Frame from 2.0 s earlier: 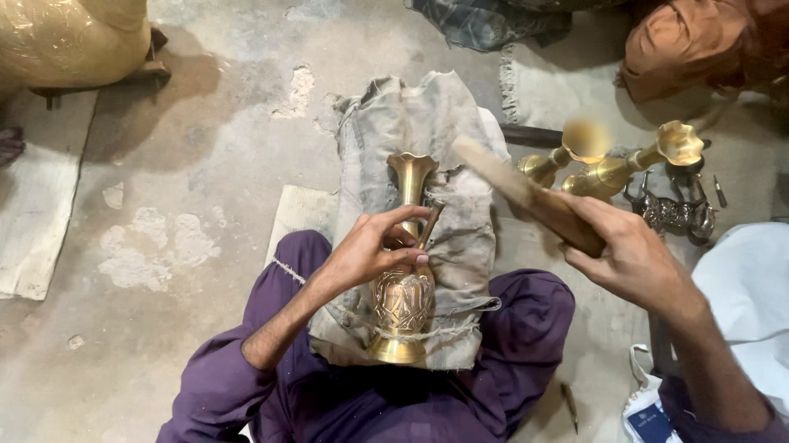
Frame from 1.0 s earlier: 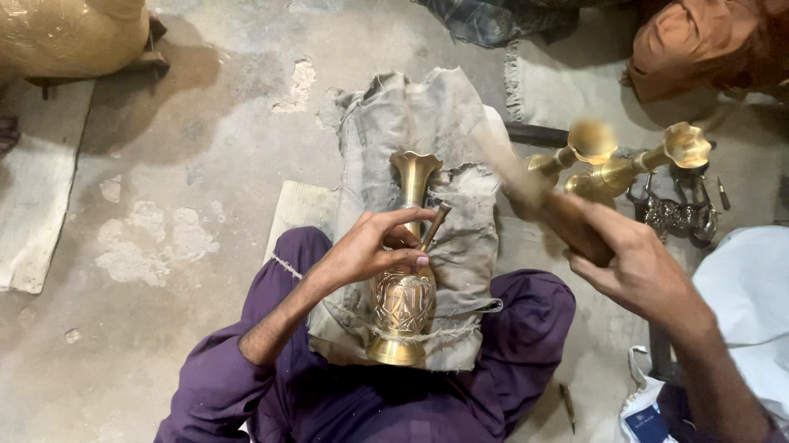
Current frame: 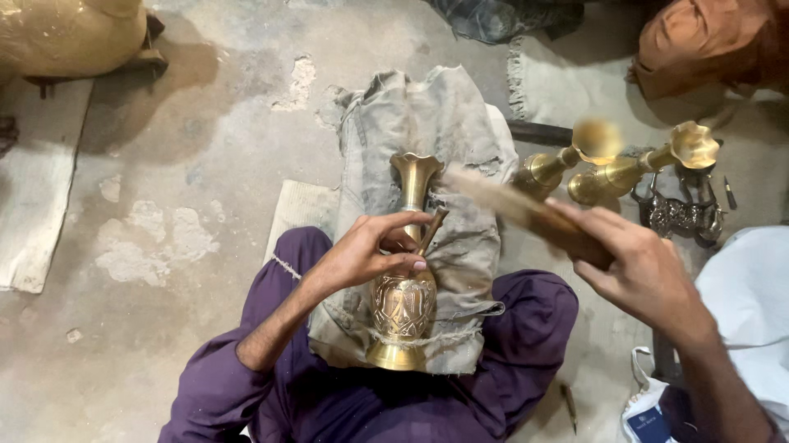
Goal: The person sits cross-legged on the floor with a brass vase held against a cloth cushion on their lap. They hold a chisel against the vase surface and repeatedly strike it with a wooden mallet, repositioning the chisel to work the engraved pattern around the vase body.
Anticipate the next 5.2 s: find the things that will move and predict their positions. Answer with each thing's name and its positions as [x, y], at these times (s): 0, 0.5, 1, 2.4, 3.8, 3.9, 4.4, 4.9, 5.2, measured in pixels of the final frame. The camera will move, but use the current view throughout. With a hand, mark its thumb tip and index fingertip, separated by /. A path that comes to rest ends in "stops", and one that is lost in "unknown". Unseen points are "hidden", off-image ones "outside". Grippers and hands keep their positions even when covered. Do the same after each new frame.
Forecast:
wooden mallet stick: [542, 221] [539, 225] [535, 230] [555, 218] [529, 208] [540, 178] [543, 181] [542, 181] [544, 166]
right hand: [571, 264]/[550, 199] [569, 269]/[548, 204] [564, 269]/[540, 206] [572, 274]/[545, 204] [568, 239]/[531, 183] [560, 232]/[533, 164] [566, 233]/[542, 165] [562, 230]/[547, 166] [560, 235]/[535, 170]

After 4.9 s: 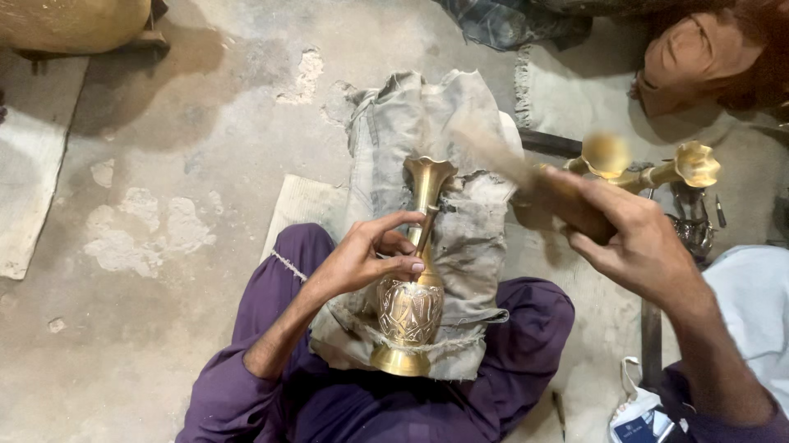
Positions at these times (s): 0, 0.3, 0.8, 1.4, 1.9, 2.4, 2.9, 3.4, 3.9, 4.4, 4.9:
wooden mallet stick: [550, 191] [554, 176] [552, 188] [536, 229] [550, 202] [537, 217] [546, 191] [547, 195] [545, 219] [537, 228] [535, 225]
right hand: [567, 241]/[556, 176] [565, 246]/[546, 180] [567, 253]/[536, 186] [572, 270]/[538, 201] [555, 247]/[543, 180] [573, 261]/[540, 192] [570, 248]/[543, 181] [566, 253]/[535, 191] [575, 257]/[544, 196] [574, 260]/[543, 199] [563, 256]/[538, 198]

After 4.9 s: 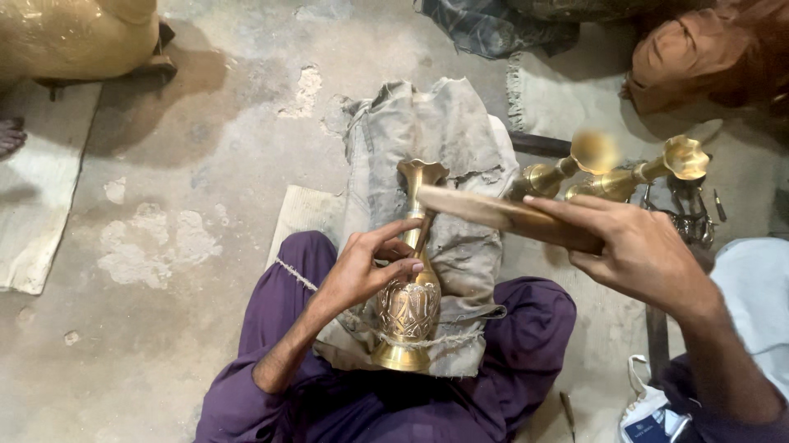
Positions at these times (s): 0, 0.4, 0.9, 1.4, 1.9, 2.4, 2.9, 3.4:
wooden mallet stick: [530, 223] [527, 230] [413, 360] [440, 322] [434, 334] [553, 310] [532, 199] [540, 191]
small metal chisel: [420, 241] [419, 241] [347, 307] [354, 307] [351, 299] [424, 238] stops
left hand: [418, 264]/[421, 218] [417, 262]/[418, 216] [373, 321]/[340, 287] [381, 322]/[350, 290] [378, 312]/[347, 281] [429, 255]/[422, 213] [436, 264]/[432, 221] [435, 262]/[432, 219]
right hand: [559, 253]/[531, 197] [557, 259]/[532, 195] [430, 382]/[437, 351] [440, 356]/[450, 328] [433, 365]/[442, 336] [475, 336]/[487, 327] [532, 250]/[541, 202] [566, 237]/[547, 176]

